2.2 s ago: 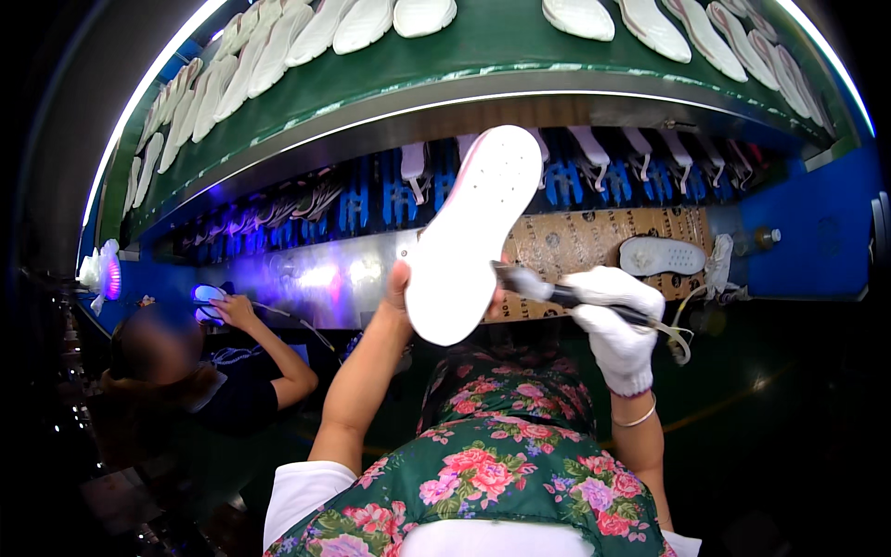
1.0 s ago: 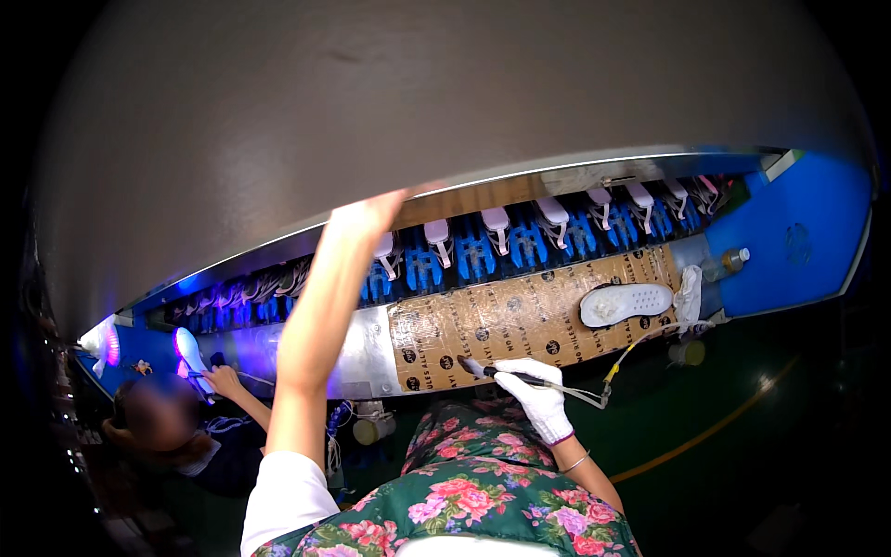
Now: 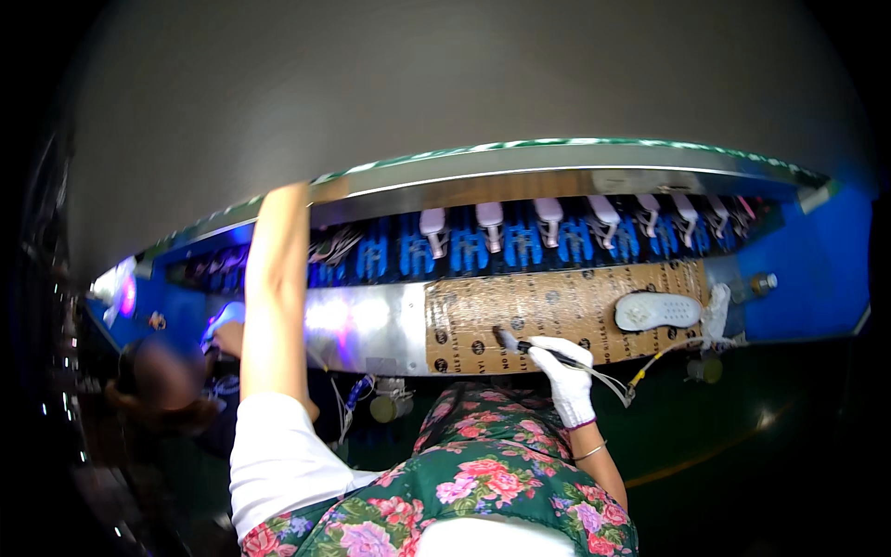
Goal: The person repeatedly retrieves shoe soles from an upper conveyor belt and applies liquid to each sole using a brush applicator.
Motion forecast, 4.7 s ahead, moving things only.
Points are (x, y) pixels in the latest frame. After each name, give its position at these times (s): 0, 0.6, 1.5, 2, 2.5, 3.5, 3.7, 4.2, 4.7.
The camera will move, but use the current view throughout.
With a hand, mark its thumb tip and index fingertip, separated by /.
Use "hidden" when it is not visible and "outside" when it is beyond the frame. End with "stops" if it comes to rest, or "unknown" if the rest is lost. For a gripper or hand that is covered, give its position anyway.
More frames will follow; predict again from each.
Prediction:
brush applicator with hose: (530, 348) (520, 326) (472, 368) (482, 341) (484, 335) (441, 384) (429, 393) (440, 386) (442, 380)
white shoe sole with pink trim: (472, 91) (472, 91) (441, 381) (459, 356) (465, 350) (399, 304) (398, 301) (433, 288) (491, 324)
left hand: (374, 123)/(368, 109) (340, 150)/(331, 135) (408, 309)/(429, 307) (414, 338)/(497, 350) (415, 330)/(493, 322) (353, 302)/(438, 301) (350, 295)/(432, 295) (376, 269)/(465, 278) (484, 294)/(500, 312)
right hand: (535, 353)/(537, 341) (533, 329)/(532, 314) (490, 381)/(489, 362) (487, 353)/(485, 334) (487, 353)/(483, 332) (454, 403)/(437, 392) (447, 410)/(432, 400) (450, 408)/(439, 396) (454, 402)/(438, 393)

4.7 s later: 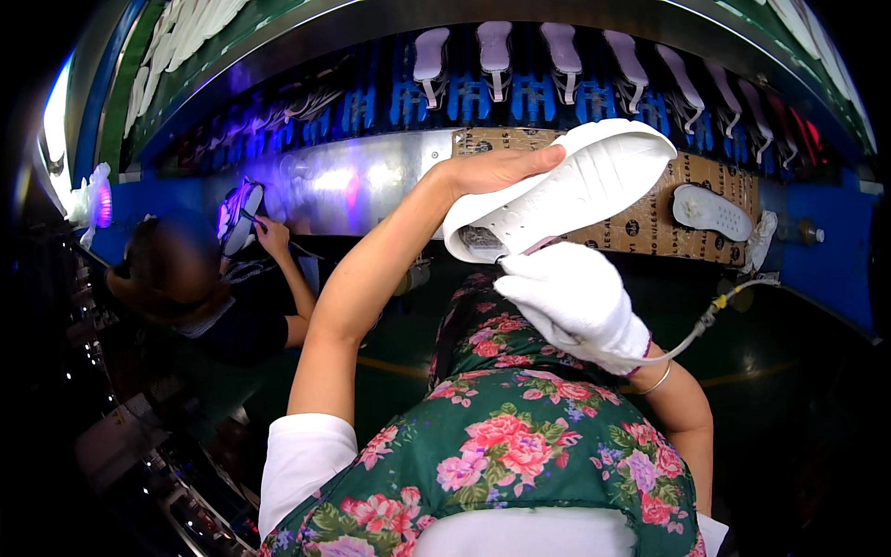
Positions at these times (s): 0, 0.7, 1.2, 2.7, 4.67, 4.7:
brush applicator with hose: (511, 263) (532, 250) (597, 193) (583, 204) (549, 252) (543, 258)
white shoe sole with pink trim: (560, 192) (542, 199) (539, 163) (574, 173) (584, 148) (587, 150)
left hand: (567, 151)/(571, 178) (591, 171)/(562, 175) (518, 106)/(577, 140) (507, 190)/(590, 180) (459, 134)/(576, 134) (458, 134)/(578, 134)
right hand: (522, 293)/(508, 283) (534, 275)/(531, 255) (609, 207)/(611, 182) (590, 235)/(604, 203) (548, 281)/(547, 270) (543, 289)/(541, 278)

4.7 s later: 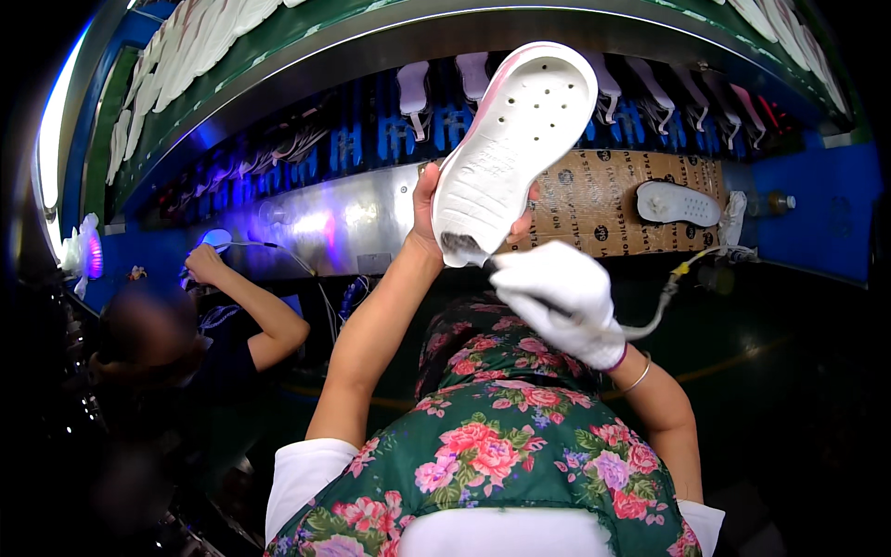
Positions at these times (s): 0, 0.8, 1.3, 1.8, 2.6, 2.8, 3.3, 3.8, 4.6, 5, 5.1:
brush applicator with hose: (501, 267) (488, 298) (530, 236) (566, 230) (529, 237) (558, 230) (469, 251) (465, 206) (432, 257) (434, 249) (436, 231)
white shoe sole with pink trim: (511, 153) (510, 155) (489, 192) outside outside stops
white shoe sole with pink trim: outside outside outside outside (296, 12) (258, 95) (447, 293) (424, 231) (425, 209) (387, 182) (384, 176)
left hand: (411, 161)/(526, 148) (418, 146)/(528, 144) (423, 193)/(500, 178) outside (291, 39)/(279, 33) (187, 158)/(179, 143) (425, 229)/(469, 225) (381, 218)/(487, 197) (379, 205)/(458, 177) (340, 194)/(455, 184) (335, 192)/(448, 178)
right hand: (506, 297)/(501, 286) (507, 302)/(505, 279) (550, 245)/(547, 226) (574, 236)/(576, 218) (540, 242)/(537, 226) (571, 236)/(567, 214) (485, 273)/(481, 247) (480, 230)/(476, 202) (459, 272)/(442, 254) (454, 281)/(433, 262) (455, 269)/(434, 252)

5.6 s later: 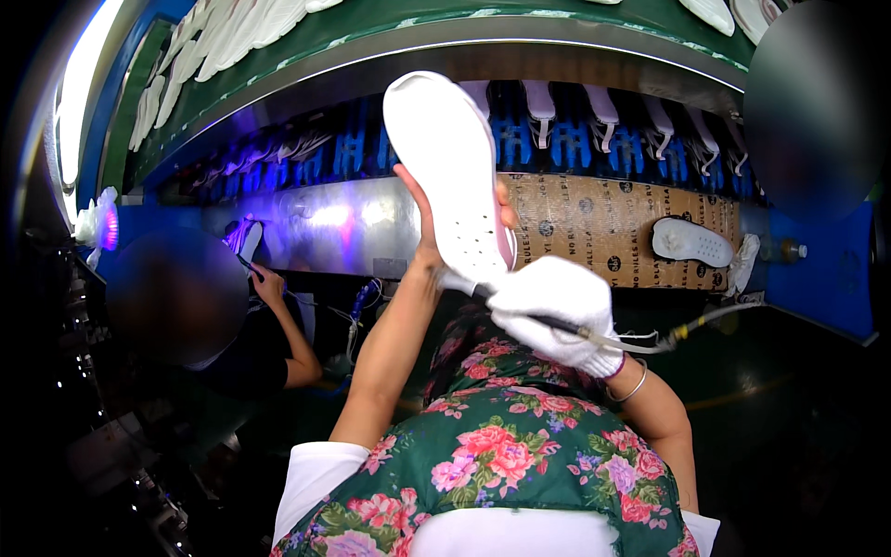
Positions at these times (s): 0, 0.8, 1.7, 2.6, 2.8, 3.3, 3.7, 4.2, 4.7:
brush applicator with hose: (491, 295) (510, 301) (550, 262) (543, 273) (549, 244) (563, 250) (550, 241) (497, 275) (500, 284)
white shoe sole with pink trim: (448, 178) (528, 222) (499, 210) (513, 217) (519, 226) (531, 233) (521, 225) (492, 196) (474, 185)
left hand: (387, 174)/(496, 175) (520, 174)/(548, 201) (472, 161)/(530, 180) (444, 225)/(537, 196) (458, 232)/(543, 209) (482, 241)/(545, 223) (470, 224)/(547, 212) (445, 212)/(542, 204) (420, 200)/(518, 190)
right hand: (503, 316)/(494, 302) (501, 326)/(494, 315) (558, 275)/(559, 251) (550, 301)/(551, 281) (554, 279)/(561, 262) (568, 273)/(578, 248) (547, 273)/(552, 250) (515, 292)/(511, 276) (509, 314)/(497, 301)

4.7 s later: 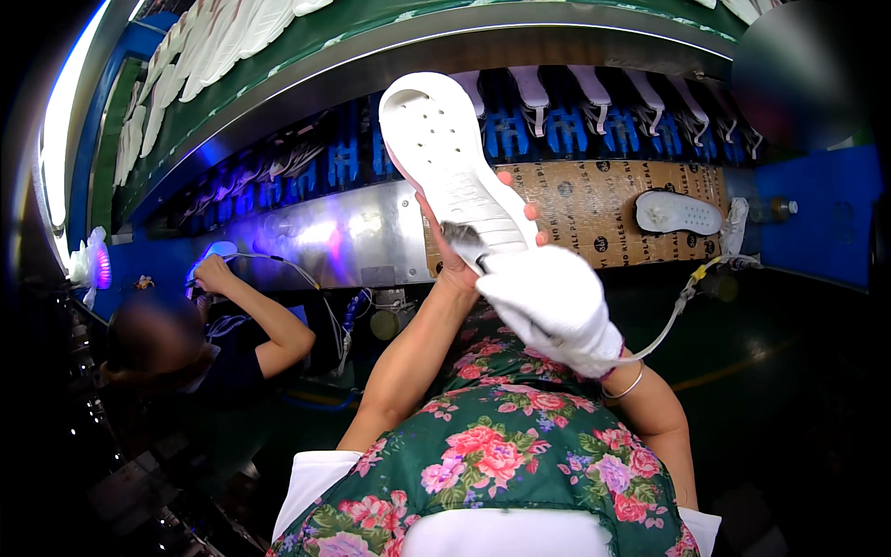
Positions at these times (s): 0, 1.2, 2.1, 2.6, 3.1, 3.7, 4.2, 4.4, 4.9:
brush applicator with hose: (490, 267) (474, 314) (554, 169) (566, 233) (541, 246) (549, 235) (454, 266) (484, 259) (486, 219)
white shoe sole with pink trim: (454, 174) (532, 187) (499, 209) (436, 30) outside outside stops
white shoe sole with pink trim: (295, 3) (295, 3) (295, 3) hidden hidden (280, 57) (455, 312) (483, 303) (490, 263)
left hand: (404, 197)/(499, 173) (418, 169)/(532, 173) (440, 199)/(511, 195) (356, 32)/(468, 1) outside (218, 119)/(198, 104) (414, 233)/(448, 229) (425, 265)/(507, 276) (435, 241)/(510, 222)
right hand: (502, 298)/(488, 285) (495, 330)/(486, 315) (553, 202)/(552, 184) (579, 244)/(582, 222) (546, 254)/(547, 237) (562, 246)/(556, 225) (475, 287)/(473, 262) (500, 276)/(498, 256) (500, 248)/(488, 233)

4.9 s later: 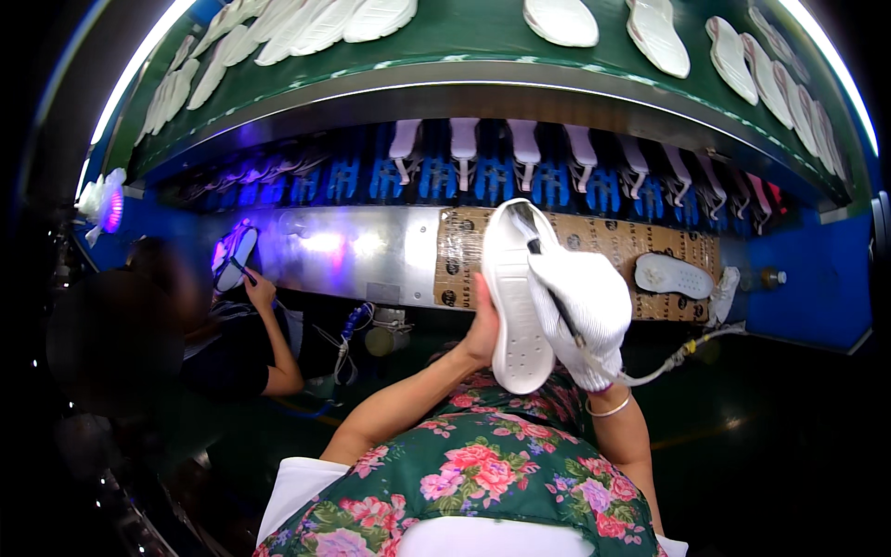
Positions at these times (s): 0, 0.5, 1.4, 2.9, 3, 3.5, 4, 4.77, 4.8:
brush applicator with hose: (537, 253) (491, 294) (481, 303) (481, 325) (487, 308) (547, 248) (499, 280) (525, 261) (526, 262)
white shoe sole with pink trim: (521, 295) (490, 277) (447, 221) (510, 271) (510, 262) (502, 251) (484, 250) (525, 246) (522, 244)
left hand: (471, 267)/(537, 262) (443, 246)/(512, 235) (383, 214)/(483, 217) (552, 242)/(533, 251) (549, 238)/(526, 247) (496, 234)/(521, 235) (407, 250)/(473, 229) (483, 263)/(547, 251) (479, 260)/(545, 246)
right hand: (542, 282)/(539, 266) (508, 313)/(505, 299) (492, 331)/(483, 320) (493, 339)/(487, 328) (498, 331)/(493, 320) (555, 262)/(557, 241) (507, 301)/(508, 285) (535, 292)/(536, 273) (536, 291)/(540, 270)

